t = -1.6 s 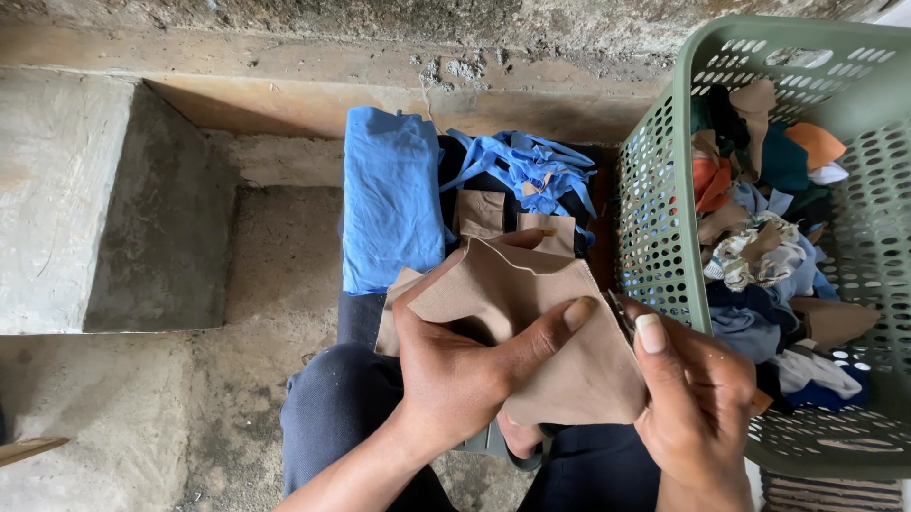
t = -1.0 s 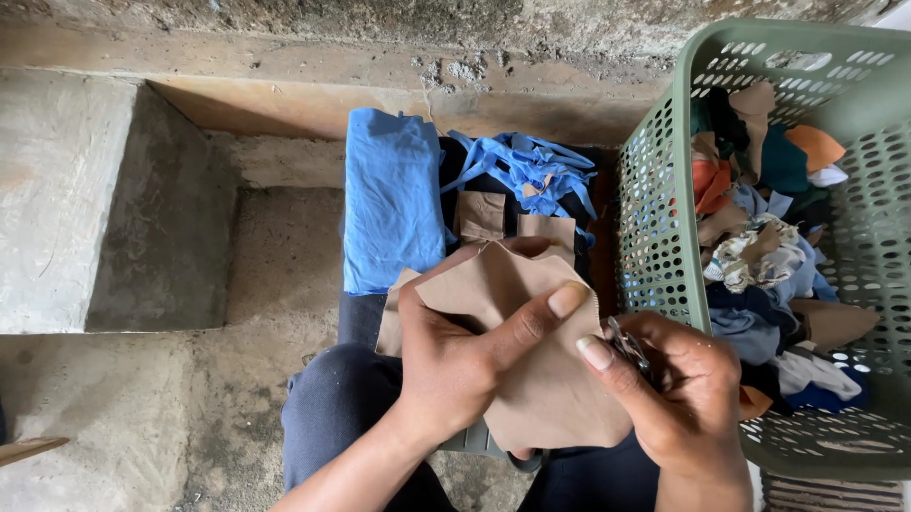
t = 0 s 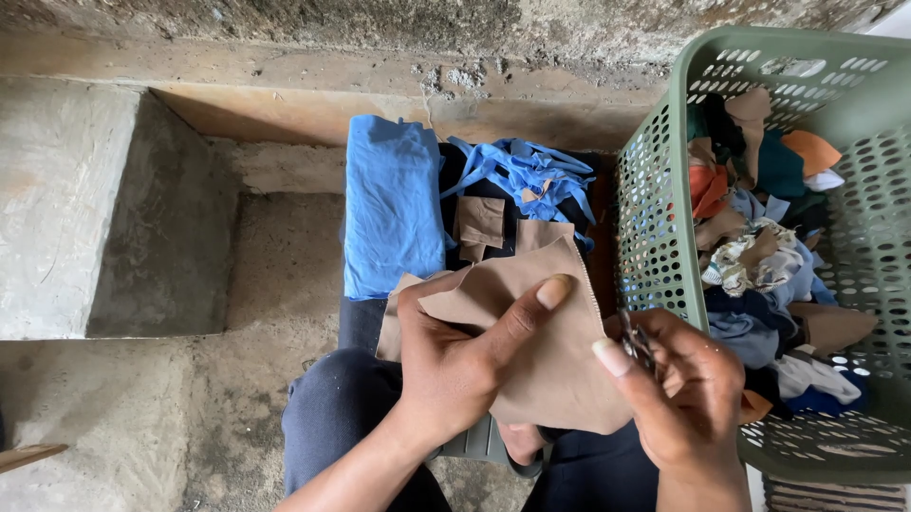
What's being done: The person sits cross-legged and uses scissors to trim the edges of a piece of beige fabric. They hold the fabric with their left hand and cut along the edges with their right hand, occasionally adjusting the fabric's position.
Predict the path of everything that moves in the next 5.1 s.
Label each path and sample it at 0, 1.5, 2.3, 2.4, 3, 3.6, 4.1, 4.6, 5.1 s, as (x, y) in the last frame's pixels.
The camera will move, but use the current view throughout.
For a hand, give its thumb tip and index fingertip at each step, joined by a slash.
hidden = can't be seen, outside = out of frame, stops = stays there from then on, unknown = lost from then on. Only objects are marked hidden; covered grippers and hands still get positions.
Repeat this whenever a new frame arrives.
metal thread snips: (636, 343) (610, 309) (609, 309) (607, 308) (615, 305) (685, 304) (723, 306) (708, 311) (694, 310)
beige fabric piece: (534, 330) (539, 349) (539, 357) (539, 356) (545, 351) (565, 325) (592, 328) (577, 282) (516, 263)
left hand: (554, 284)/(490, 350) (573, 300)/(545, 267) (571, 296)/(542, 265) (569, 296)/(541, 265) (554, 291)/(508, 360) (605, 391)/(627, 355) (523, 392)/(493, 241) (619, 331)/(625, 303) (582, 319)/(556, 250)
right hand: (605, 353)/(607, 339) (628, 330)/(602, 321) (621, 328)/(599, 312) (620, 328)/(599, 306) (633, 333)/(617, 295) (644, 321)/(635, 304) (651, 303)/(663, 291) (640, 314)/(648, 297) (621, 309)/(641, 282)

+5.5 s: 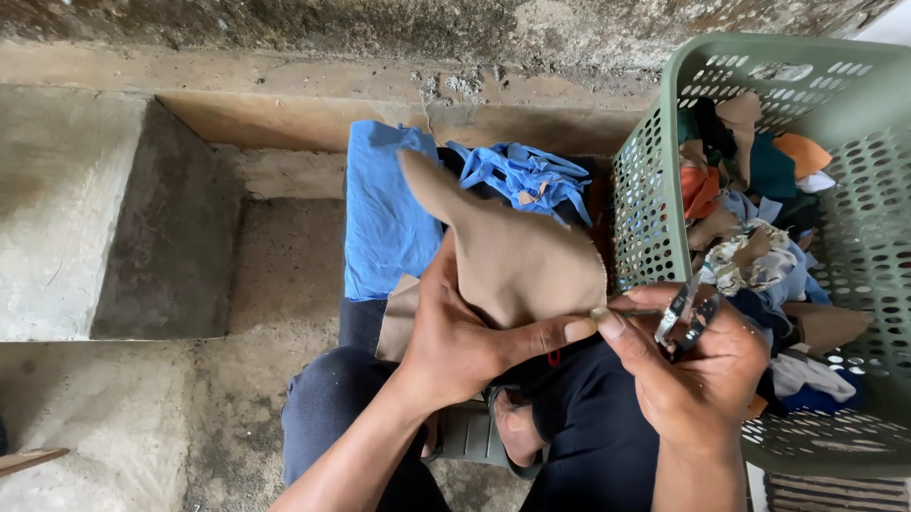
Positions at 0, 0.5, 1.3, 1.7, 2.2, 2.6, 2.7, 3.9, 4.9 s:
metal thread snips: (686, 316) (638, 320) (619, 345) (621, 347) (625, 349) (626, 349) (626, 349) (632, 339) (638, 345)
beige fabric piece: (520, 256) (490, 230) (501, 258) (506, 261) (507, 262) (508, 263) (509, 264) (515, 268) (527, 274)
left hand: (573, 326)/(516, 232) (563, 307)/(510, 317) (583, 323)/(526, 375) (589, 331)/(519, 374) (593, 338)/(547, 362) (590, 338)/(523, 367) (591, 340)/(530, 368) (594, 342)/(538, 369) (596, 348)/(533, 361)
right hand: (610, 319)/(634, 297) (662, 330)/(621, 279) (635, 342)/(606, 312) (632, 336)/(621, 382) (634, 336)/(618, 375) (636, 339)/(606, 327) (634, 339)/(606, 349) (642, 342)/(610, 331) (647, 343)/(614, 341)

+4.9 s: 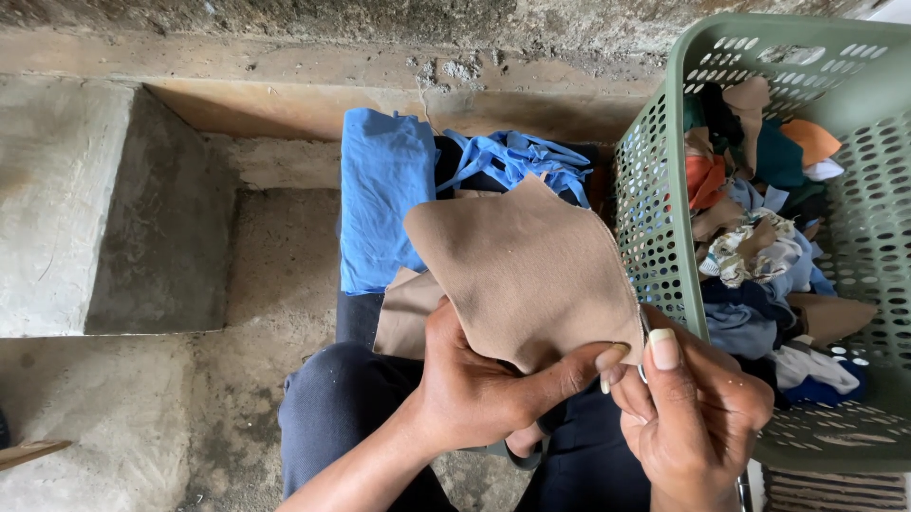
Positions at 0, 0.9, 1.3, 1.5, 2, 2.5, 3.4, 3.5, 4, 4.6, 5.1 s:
metal thread snips: (643, 346) (648, 349) (687, 359) (663, 367) (637, 342) (626, 335) (620, 327) (620, 327) (619, 325) (621, 321) (623, 318)
beige fabric piece: (527, 273) (532, 271) (538, 271) (531, 279) (513, 271) (508, 271) stops
left hand: (600, 353)/(533, 366) (606, 356)/(562, 361) (580, 364)/(552, 334) (594, 346)/(581, 308) (586, 332)/(548, 312) (591, 328)/(533, 363) (590, 330)/(527, 373) (587, 330)/(526, 365) (589, 330)/(528, 369) (593, 328)/(533, 371) (589, 328)/(536, 360)
right hand: (653, 344)/(617, 341) (668, 365)/(636, 315) (629, 342)/(638, 330) (613, 343)/(612, 334) (666, 345)/(629, 306) (641, 340)/(649, 408) (635, 340)/(648, 407) (633, 338)/(652, 408) (634, 335)/(641, 407) (637, 334)/(646, 403) (637, 329)/(632, 394)

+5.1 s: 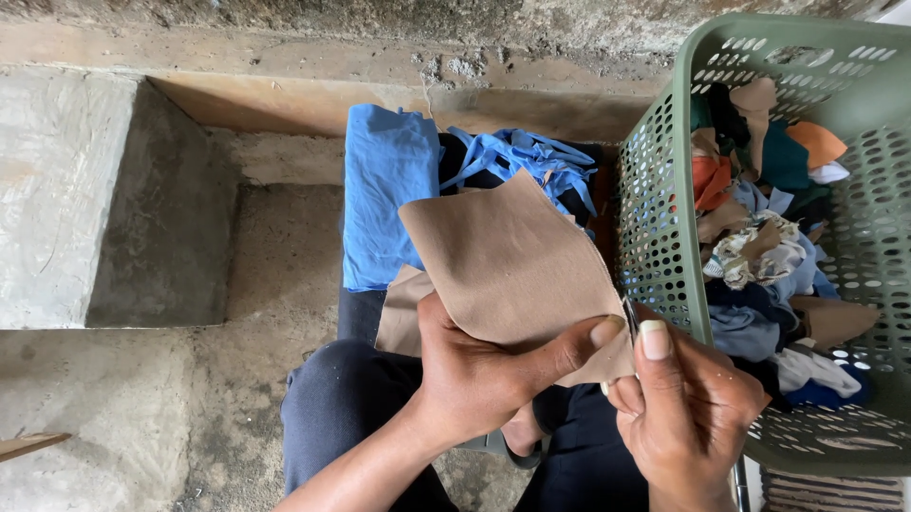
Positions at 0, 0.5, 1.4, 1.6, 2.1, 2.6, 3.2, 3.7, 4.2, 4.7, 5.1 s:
metal thread snips: (631, 319) (665, 345) (670, 307) (639, 313) (676, 244) (738, 242) (731, 236) (724, 233) stops
beige fabric piece: hidden hidden (510, 295) (576, 314) (643, 239) (623, 251) (584, 258) (567, 259) (593, 256) stops
left hand: (598, 328)/(545, 359) (575, 305)/(526, 315) (536, 271)/(513, 252) (543, 254)/(517, 256) (566, 181)/(532, 207) (579, 206)/(549, 222) (564, 233)/(535, 215) (543, 233)/(524, 207) (562, 310)/(574, 277) (554, 285)/(556, 273) (574, 305)/(566, 294)
right hand: (645, 330)/(639, 395) (611, 334)/(613, 348) (643, 322)/(623, 294) (579, 321)/(591, 292) (632, 241)/(646, 233) (699, 217)/(696, 232) (692, 212)/(686, 231) (687, 213)/(682, 228) stops

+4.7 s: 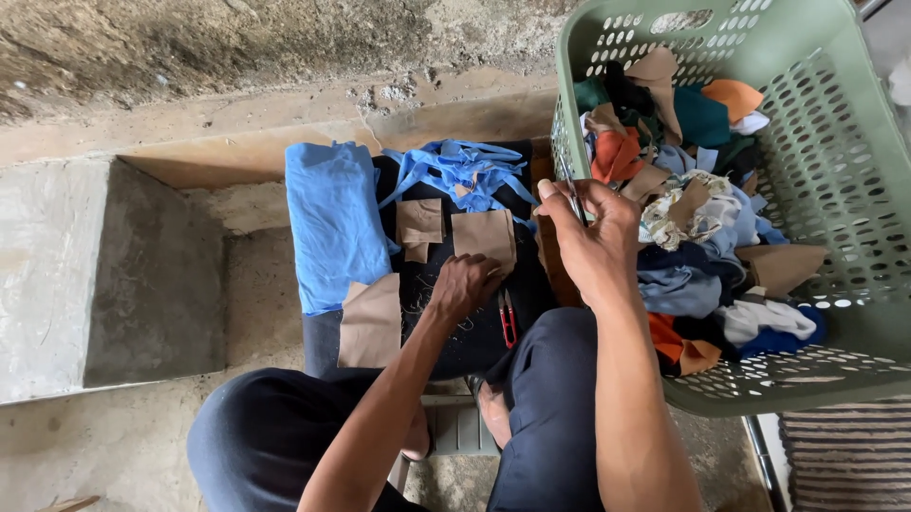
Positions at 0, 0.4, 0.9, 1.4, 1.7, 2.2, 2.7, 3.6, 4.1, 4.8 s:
metal thread snips: (578, 202) (575, 204) (568, 206) (553, 213) (530, 216) (409, 264) (404, 270) (456, 235) (500, 230) (500, 246)
beige fabric piece: (484, 243) (484, 249) (452, 265) stops
beige fabric piece: (370, 321) (370, 321) (370, 321) (340, 338) (292, 349) (98, 343) (49, 348) (257, 270) (281, 298) (146, 404)
beige fabric piece: hidden hidden hidden hidden hidden hidden hidden (12, 385) (11, 428) (11, 428)
left hand: (497, 279)/(498, 268) (519, 295)/(511, 285) (427, 269)/(422, 248) (366, 294)/(366, 281) (366, 287)/(362, 283) (371, 238)/(367, 249) (364, 228)/(369, 248) (340, 257)/(332, 267) (357, 276)/(343, 265) (342, 244)/(332, 273)
right hand: (538, 189)/(539, 200) (536, 189)/(538, 205) (532, 196)/(534, 209) (514, 198)/(522, 231) (488, 217)/(509, 251) (367, 287)/(384, 263) (354, 285)/(368, 254) (426, 226)/(429, 238) (453, 236)/(452, 243) (414, 254)/(430, 248)

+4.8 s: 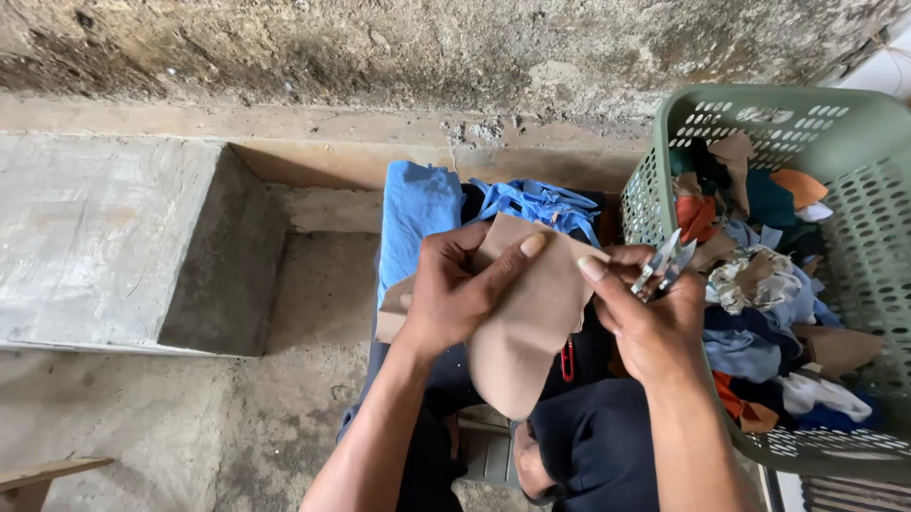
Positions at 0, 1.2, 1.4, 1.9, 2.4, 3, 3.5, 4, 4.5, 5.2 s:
metal thread snips: (662, 266) (682, 242) (654, 281) (665, 243) (664, 239) (644, 250) (645, 255) (653, 250) (663, 245) (663, 245)
beige fabric piece: (527, 310) (574, 259) (561, 329) (594, 279) (572, 228) (559, 249) (552, 244) (552, 243) (553, 254) (556, 263)
left hand: (531, 244)/(510, 267) (505, 227)/(546, 228) (519, 264)/(553, 277) (598, 292)/(598, 287) (586, 243)/(574, 235) (563, 234)/(550, 241) (555, 233)/(539, 241) (567, 247)/(550, 241) (568, 261)/(558, 248) (571, 276)/(569, 255)
right hand: (580, 263)/(592, 260) (639, 268)/(640, 274) (640, 317)/(635, 319) (666, 235)/(647, 249) (588, 242)/(606, 249) (581, 259)/(595, 258) (582, 264)/(588, 266) (589, 251)/(592, 248) (603, 244)/(602, 232) (601, 247)/(605, 229)

